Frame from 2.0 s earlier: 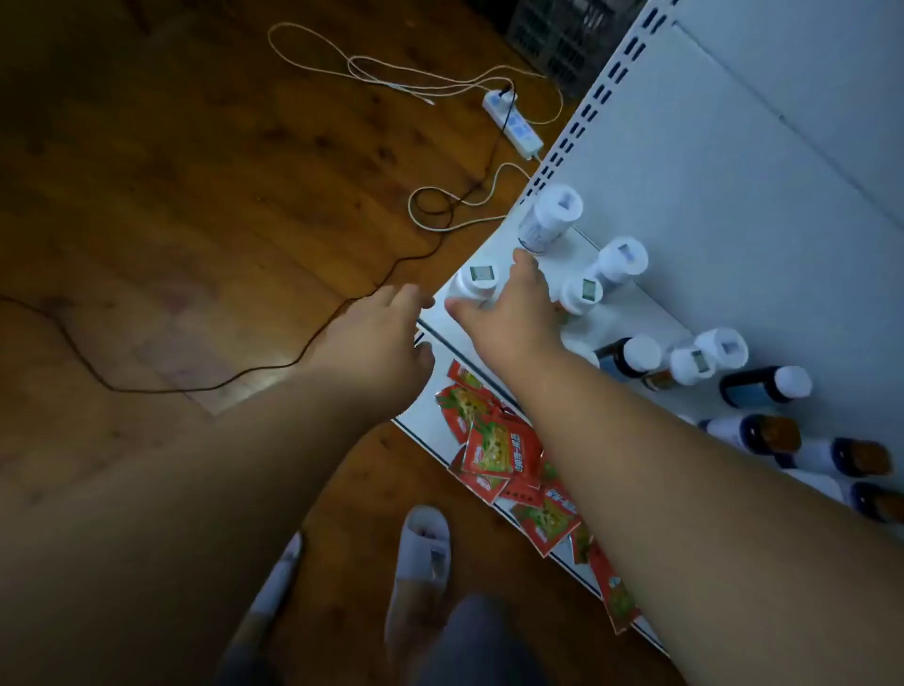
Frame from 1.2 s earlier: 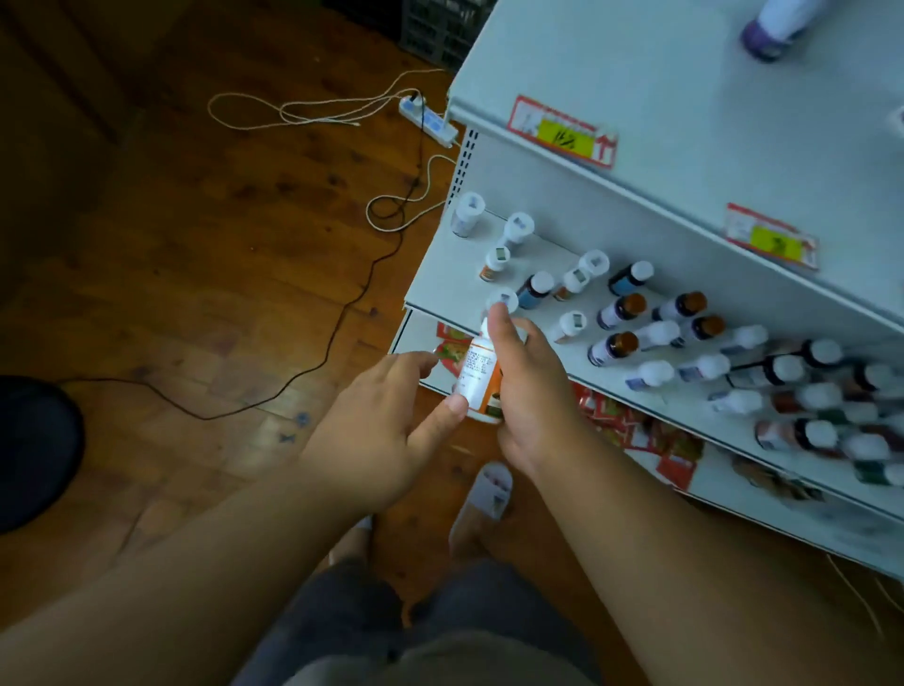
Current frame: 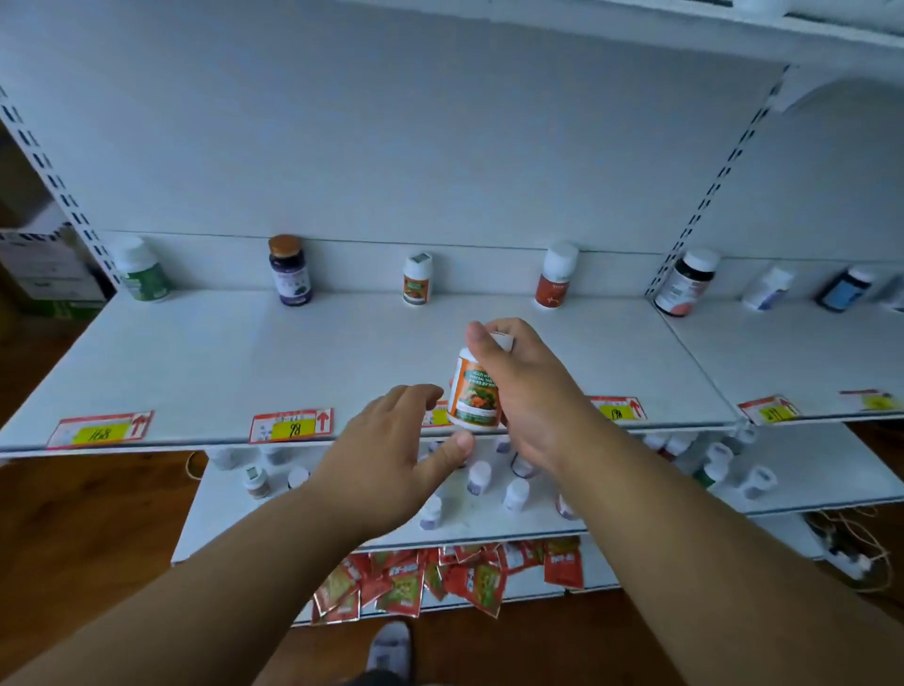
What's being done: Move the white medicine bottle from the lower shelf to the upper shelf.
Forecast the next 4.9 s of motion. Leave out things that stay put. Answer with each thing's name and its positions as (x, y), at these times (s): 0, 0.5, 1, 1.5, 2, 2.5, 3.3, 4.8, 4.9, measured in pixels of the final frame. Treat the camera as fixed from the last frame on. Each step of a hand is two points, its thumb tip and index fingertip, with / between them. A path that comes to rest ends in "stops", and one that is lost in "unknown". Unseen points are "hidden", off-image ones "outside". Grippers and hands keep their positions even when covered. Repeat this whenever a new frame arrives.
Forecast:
small white bottle with orange and green label: (477, 385) (453, 282) (445, 277) stops
white medicine bottle with blue logo: (222, 457) (222, 457) (222, 457) (222, 457) (222, 457) (222, 457) (212, 456) outside outside
left hand: (472, 434)/(448, 388) (432, 305)/(414, 266) (410, 300)/(417, 250) (395, 336)/(403, 290) (277, 502)/(274, 441) (34, 583)/(51, 517) (192, 492)/(177, 463) outside outside
right hand: (466, 322)/(470, 336) (434, 268)/(452, 263) (441, 277)/(452, 260) (442, 298)/(456, 273) (311, 436)/(320, 400) (69, 567)/(100, 525) (201, 457)/(209, 438) outside outside

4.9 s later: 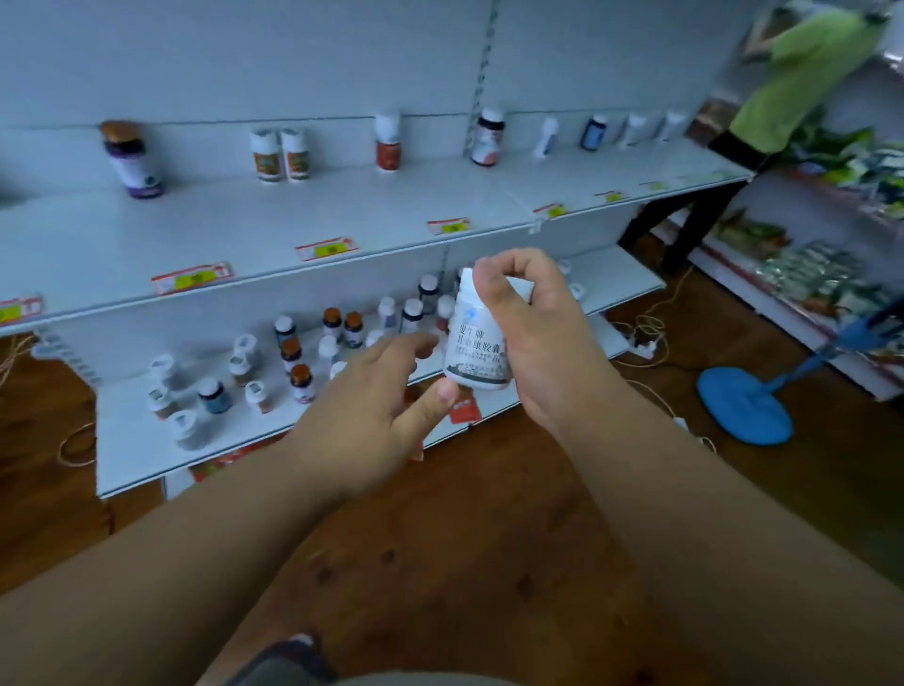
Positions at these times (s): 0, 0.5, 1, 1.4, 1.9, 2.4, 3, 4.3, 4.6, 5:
white medicine bottle with blue logo: (482, 331) (678, 209) (814, 186) (792, 139) (770, 118) (713, 120) (689, 120) hidden hidden hidden
left hand: (452, 383)/(443, 332) (678, 216)/(647, 214) (814, 200)/(777, 195) (798, 156)/(759, 156) (776, 131)/(735, 133) (718, 130)/(701, 108) (701, 131)/(694, 102) (705, 268)/(678, 265) (597, 319)/(564, 319) (420, 412)/(371, 413)
right hand: (465, 262)/(479, 276) (689, 161)/(690, 169) (824, 151)/(824, 158) (799, 111)/(796, 116) (771, 100)/(769, 98) (712, 116)/(717, 106) (695, 123)/(694, 110) (713, 231)/(699, 224) (579, 276)/(563, 276) (374, 372)/(356, 365)

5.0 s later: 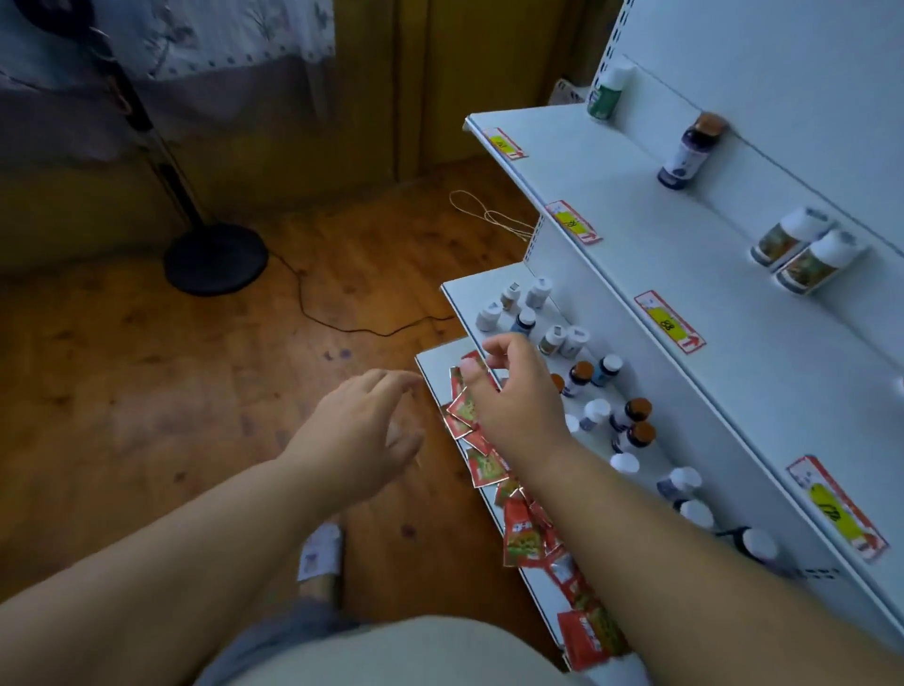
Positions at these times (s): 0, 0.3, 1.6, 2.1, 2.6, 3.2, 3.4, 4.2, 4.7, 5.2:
white medicine bottle with blue logo: (489, 315) (489, 315) (477, 310) (387, 290) (422, 415) outside hidden hidden hidden hidden
left hand: (427, 423)/(423, 367) (414, 309)/(423, 276) (446, 301)/(457, 294) (353, 233)/(382, 258) (330, 268)/(445, 343) outside unknown
right hand: (467, 360)/(479, 346) (458, 284)/(482, 280) (467, 298)/(487, 308) (384, 270)/(412, 287) (426, 355)/(497, 394) unknown

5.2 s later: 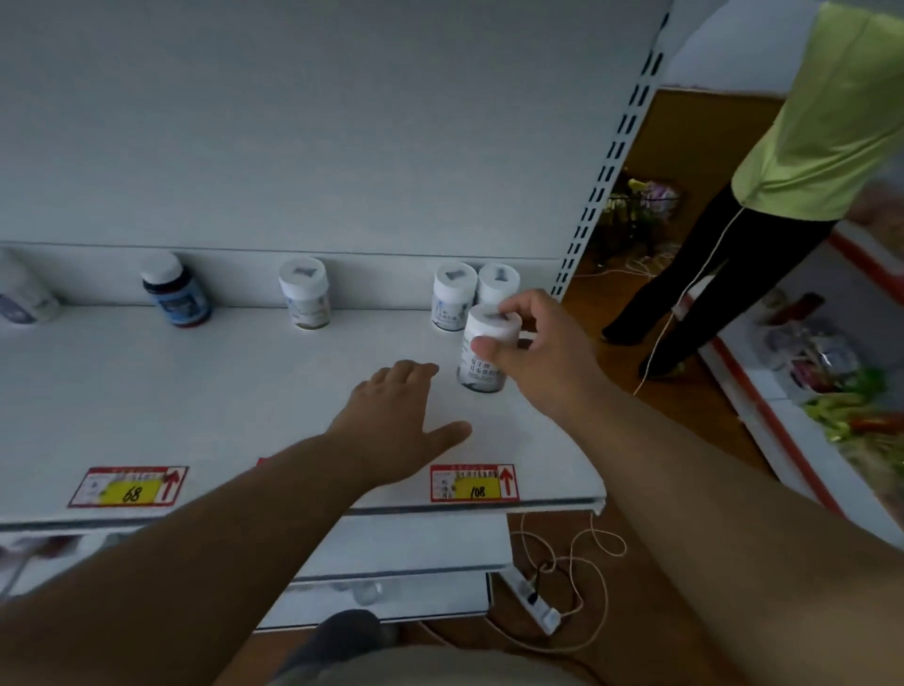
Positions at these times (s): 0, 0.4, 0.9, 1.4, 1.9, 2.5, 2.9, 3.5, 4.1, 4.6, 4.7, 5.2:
white medicine bottle with blue logo: (487, 348) (450, 319) (453, 317) (455, 353) hidden hidden hidden hidden hidden hidden hidden hidden
left hand: (472, 420)/(438, 358) (455, 380)/(426, 328) (449, 377)/(416, 323) (312, 508)/(260, 448) outside unknown
right hand: (474, 337)/(497, 309) (446, 336)/(464, 308) (440, 339)/(470, 303) (297, 440)/(312, 391) outside unknown

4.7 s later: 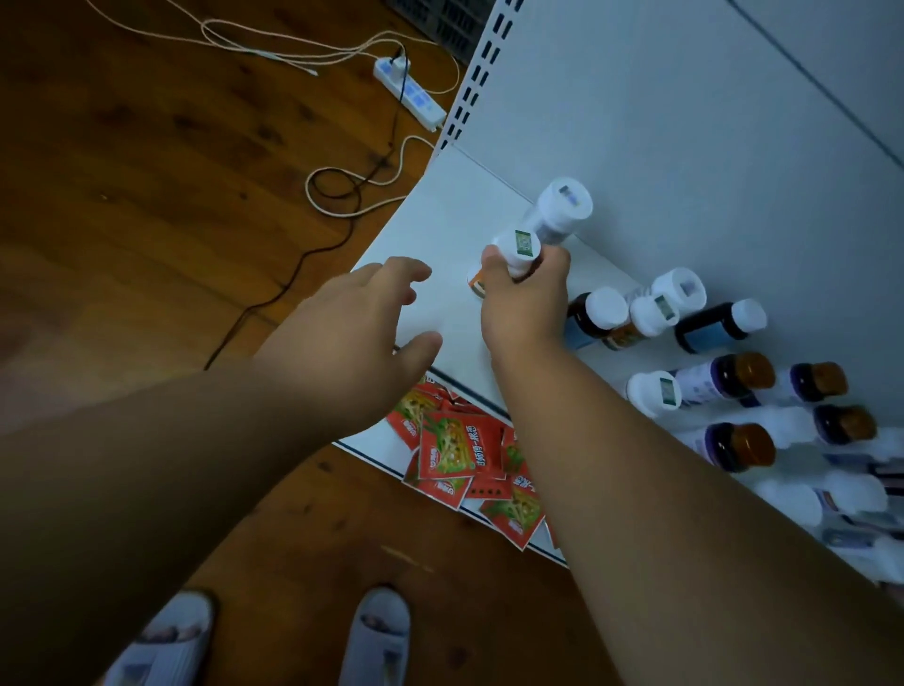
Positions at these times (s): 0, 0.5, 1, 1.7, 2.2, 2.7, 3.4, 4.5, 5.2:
small white bottle with orange and green label: (506, 260) hidden hidden hidden hidden outside outside stops

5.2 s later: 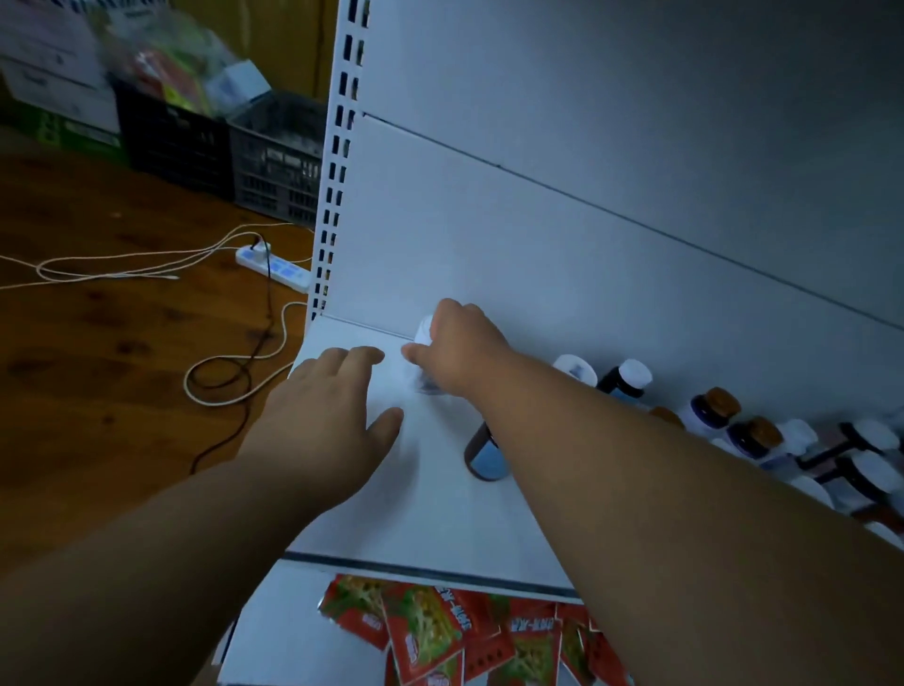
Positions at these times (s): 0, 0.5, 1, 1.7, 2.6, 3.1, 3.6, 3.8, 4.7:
white medicine bottle with blue logo: (427, 354) (388, 523) hidden hidden hidden outside outside outside outside
left hand: (407, 401)/(383, 340) (236, 595)/(243, 471) unknown
right hand: (406, 346)/(433, 333) (390, 335)/(420, 432) unknown

